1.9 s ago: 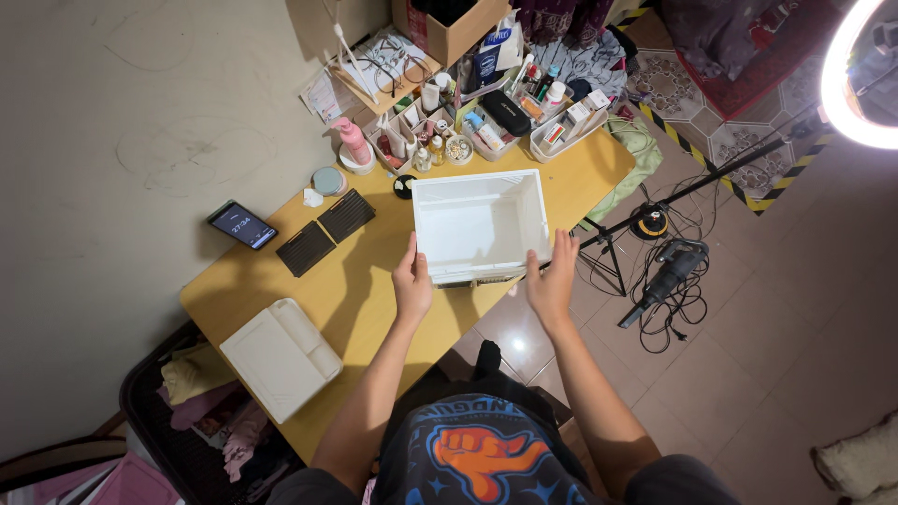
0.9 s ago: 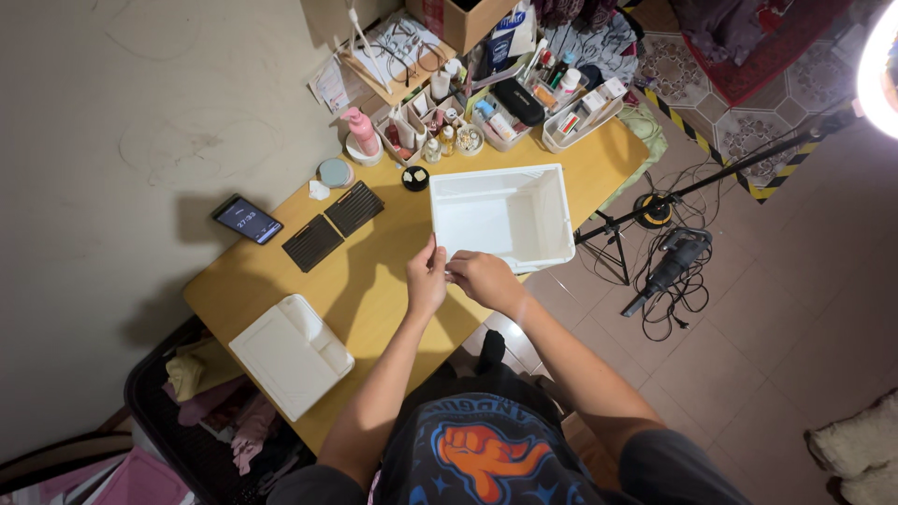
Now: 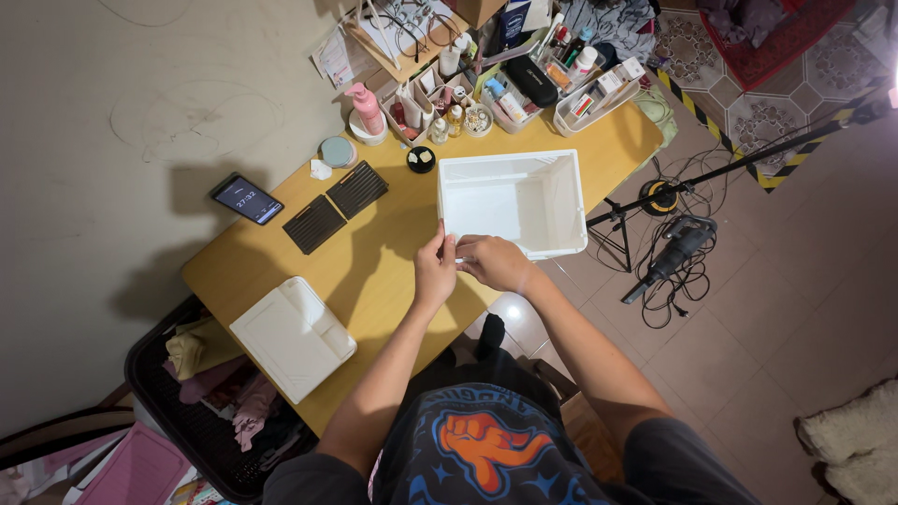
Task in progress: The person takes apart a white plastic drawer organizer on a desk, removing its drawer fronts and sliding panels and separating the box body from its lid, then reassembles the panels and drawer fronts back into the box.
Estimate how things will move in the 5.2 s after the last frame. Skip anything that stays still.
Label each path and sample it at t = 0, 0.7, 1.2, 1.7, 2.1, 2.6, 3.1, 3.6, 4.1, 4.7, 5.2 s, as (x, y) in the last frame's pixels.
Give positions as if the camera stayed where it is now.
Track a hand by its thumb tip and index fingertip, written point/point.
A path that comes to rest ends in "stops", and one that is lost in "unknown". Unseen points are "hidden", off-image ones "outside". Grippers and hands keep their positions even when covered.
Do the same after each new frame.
left hand: (451, 237)/(444, 219) (450, 240)/(444, 222) (452, 242)/(447, 223) (449, 239)/(444, 220) (447, 240)/(443, 221) (447, 239)/(443, 220) (479, 236)/(463, 208) (539, 251)/(534, 226) (569, 269)/(569, 260) (571, 268)/(568, 264) (565, 261)/(566, 262)
right hand: (457, 270)/(451, 261) (462, 272)/(460, 266) (461, 271)/(456, 265) (460, 270)/(459, 267) (462, 266)/(461, 265) (458, 271)/(458, 263) (520, 261)/(517, 254) (566, 247)/(566, 238) (582, 236)/(584, 227) (581, 238)/(583, 229) (575, 233)/(576, 227)

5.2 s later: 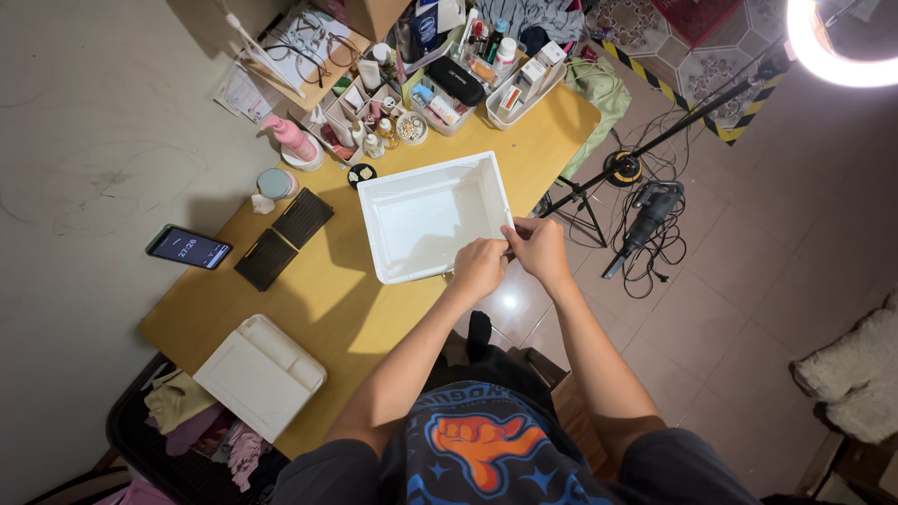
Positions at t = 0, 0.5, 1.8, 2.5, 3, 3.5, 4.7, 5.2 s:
left hand: (504, 258)/(506, 258) (503, 259)/(499, 263) (383, 251)/(358, 231) (385, 253)/(370, 236) (398, 257)/(405, 251) (394, 255)/(406, 263) (389, 253)/(372, 234) (475, 294)/(476, 290)
right hand: (506, 229)/(508, 223) (508, 229)/(513, 232) (453, 269)/(449, 252) (440, 279)/(440, 265) (407, 285)/(400, 272) (403, 281)/(395, 274) (413, 279)/(405, 262) (493, 289)/(489, 285)

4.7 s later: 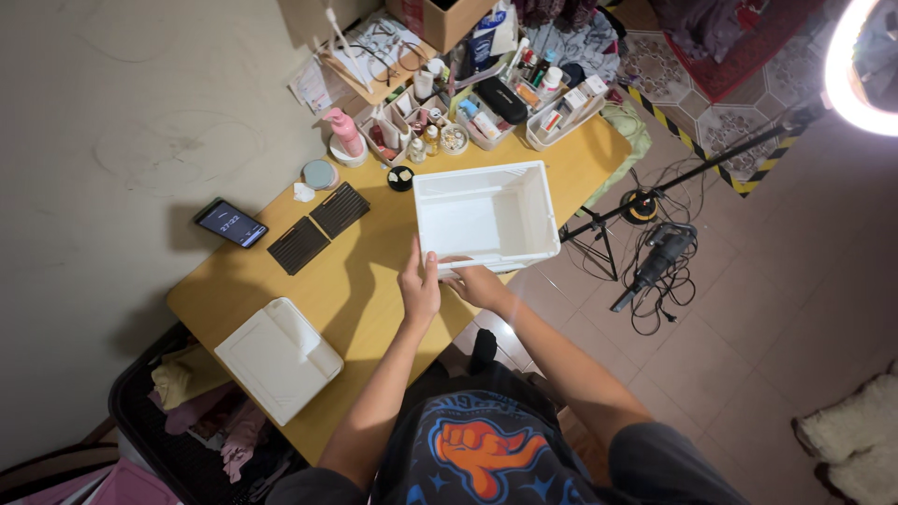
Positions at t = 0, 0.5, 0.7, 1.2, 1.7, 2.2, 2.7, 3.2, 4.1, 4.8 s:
left hand: (432, 252)/(416, 233) (511, 302)/(513, 298) (519, 295)/(517, 277) (530, 270)/(527, 260) (530, 267)/(527, 267) (528, 267)/(523, 267) (518, 268)/(519, 262) (483, 272)/(476, 254) (477, 264)/(474, 246) (411, 211)/(413, 200)
right hand: (446, 283)/(440, 265) (530, 299)/(527, 295) (551, 260)/(553, 256) (548, 237)/(551, 232) (547, 236)/(550, 240) (547, 232)/(549, 227) (507, 252)/(507, 239) (488, 223)/(493, 198) (477, 221)/(489, 194) (550, 234)/(571, 205)

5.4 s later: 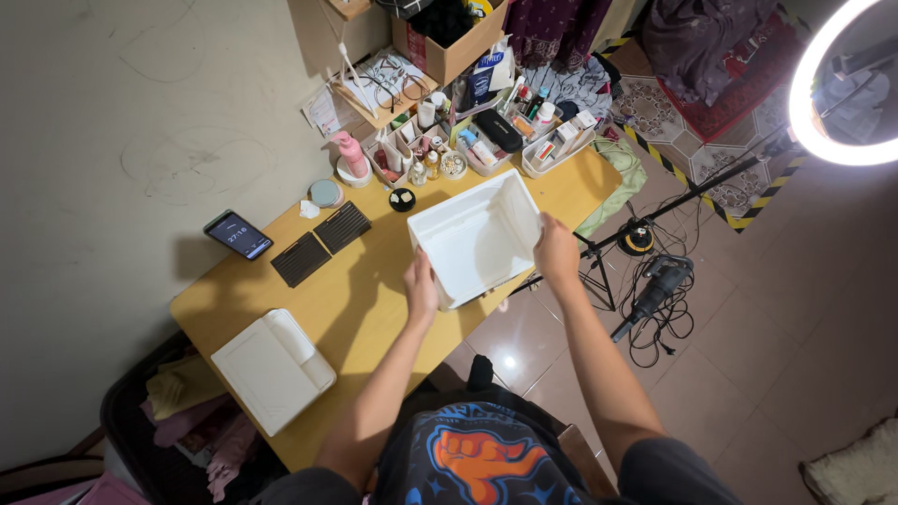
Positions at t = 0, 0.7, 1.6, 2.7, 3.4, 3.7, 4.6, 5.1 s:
white plastic folding organizer box: (478, 238) (485, 242) (499, 237) (502, 236) (500, 240) stops
left hand: (421, 255)/(432, 247) (407, 245)/(402, 235) (438, 260)/(437, 254) (477, 281)/(472, 269) (476, 282)/(469, 270) (475, 283)/(468, 270) (486, 308)/(465, 278) (475, 308)/(464, 287)
right hand: (545, 230)/(542, 215) (493, 255)/(503, 236) (487, 293)/(480, 286) (481, 306)/(484, 300) (479, 310)/(475, 304) (477, 312)/(475, 306) (500, 300)/(498, 287) (540, 294)/(542, 284)

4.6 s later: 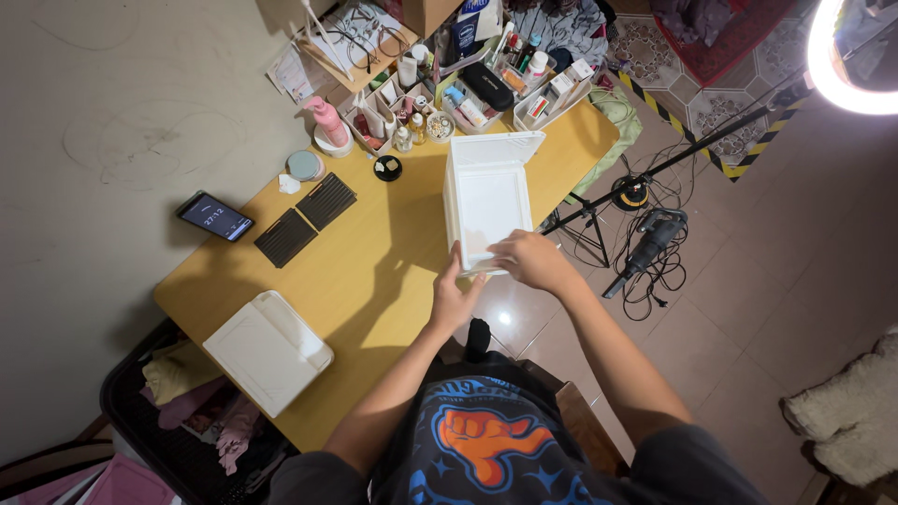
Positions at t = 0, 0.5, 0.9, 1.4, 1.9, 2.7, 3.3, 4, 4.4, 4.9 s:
white plastic folding organizer box: (491, 202) (493, 206) (495, 204) (494, 205) (498, 204) (486, 227) (495, 236) (491, 236) stops
left hand: (480, 274)/(457, 243) (470, 273)/(457, 252) (468, 271)/(457, 251) (472, 271)/(461, 251) (457, 271)/(462, 252) (440, 248)/(449, 268) (452, 181)/(448, 170) (448, 174)/(450, 165) stops
right hand: (495, 265)/(492, 251) (536, 257)/(538, 246) (532, 242)/(544, 227) (523, 220)/(538, 204) (523, 221)/(540, 206) (511, 249)/(518, 241) (483, 192)/(489, 162) (453, 179)/(453, 173) (450, 180)/(453, 177) (452, 182)/(456, 181)

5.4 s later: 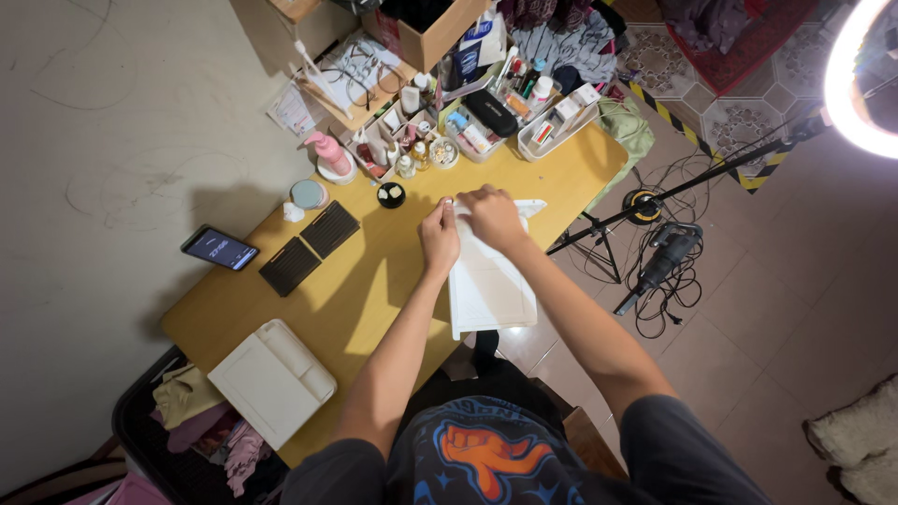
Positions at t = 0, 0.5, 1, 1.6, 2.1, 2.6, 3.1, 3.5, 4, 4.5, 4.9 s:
left hand: (449, 202)/(451, 196) (450, 203)/(452, 200) (448, 201)/(452, 198) (448, 203)/(448, 198) (459, 237)/(447, 217) (461, 263)/(456, 243) (456, 262)/(460, 248) (478, 267)/(460, 247) (496, 283)/(487, 263) (497, 289)/(491, 268) (463, 301)/(449, 278)
right hand: (462, 218)/(461, 202) (473, 216)/(474, 206) (462, 214)/(469, 209) (473, 220)/(473, 210) (493, 261)/(481, 249) (487, 284)/(479, 265) (488, 286)/(480, 270) (485, 279)/(482, 264) (499, 293)/(518, 267) (498, 300)/(517, 267) (502, 287)/(529, 259)

